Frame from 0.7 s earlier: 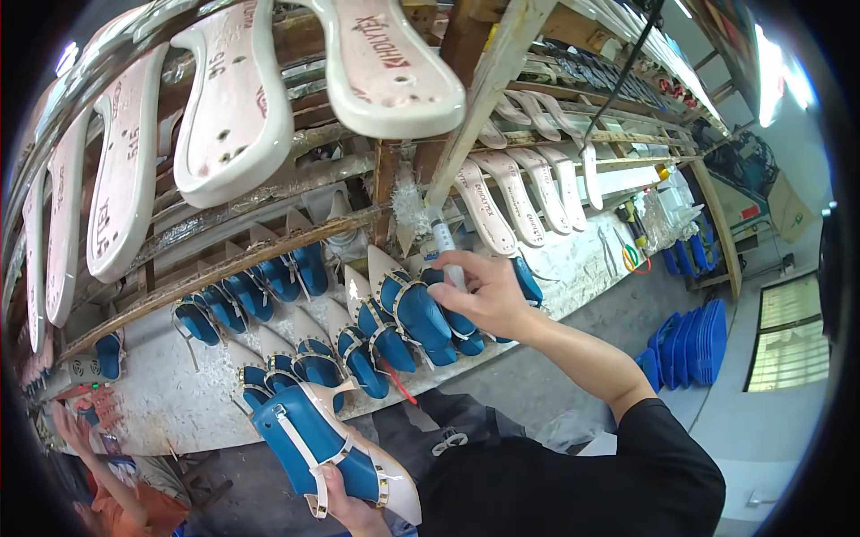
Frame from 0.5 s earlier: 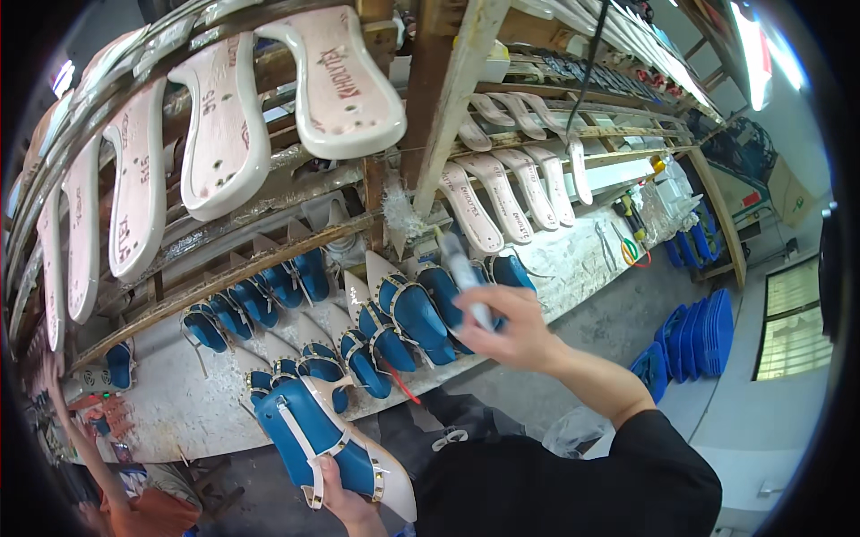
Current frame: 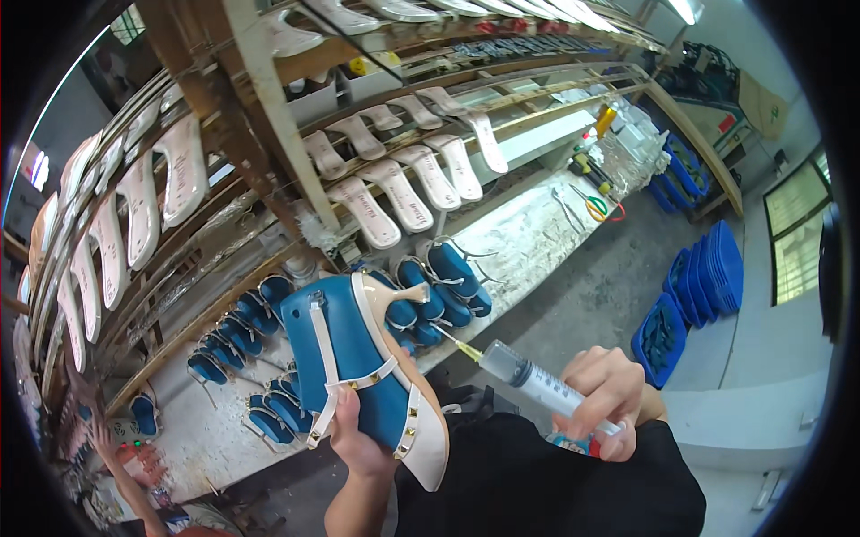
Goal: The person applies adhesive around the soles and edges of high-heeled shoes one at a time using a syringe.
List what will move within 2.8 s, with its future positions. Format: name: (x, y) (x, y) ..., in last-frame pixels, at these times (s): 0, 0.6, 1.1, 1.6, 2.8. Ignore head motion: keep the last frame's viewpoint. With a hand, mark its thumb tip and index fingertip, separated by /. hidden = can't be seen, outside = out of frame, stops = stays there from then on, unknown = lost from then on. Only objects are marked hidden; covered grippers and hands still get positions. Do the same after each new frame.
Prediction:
beige studded high-heeled shoe on blue last: (365, 369) (422, 363) (414, 368) (415, 372) (402, 380)
clear plastic glue syringe: (544, 387) (565, 394) (556, 397) (555, 405) (543, 411)
left hand: (337, 387)/(363, 342) (398, 397)/(423, 334) (390, 397)/(406, 343) (398, 400)/(419, 342) (372, 413)/(401, 347)
right hand: (598, 451)/(568, 429) (607, 457)/(586, 437) (591, 457)/(576, 436) (588, 459)/(578, 441) (579, 462)/(571, 446)

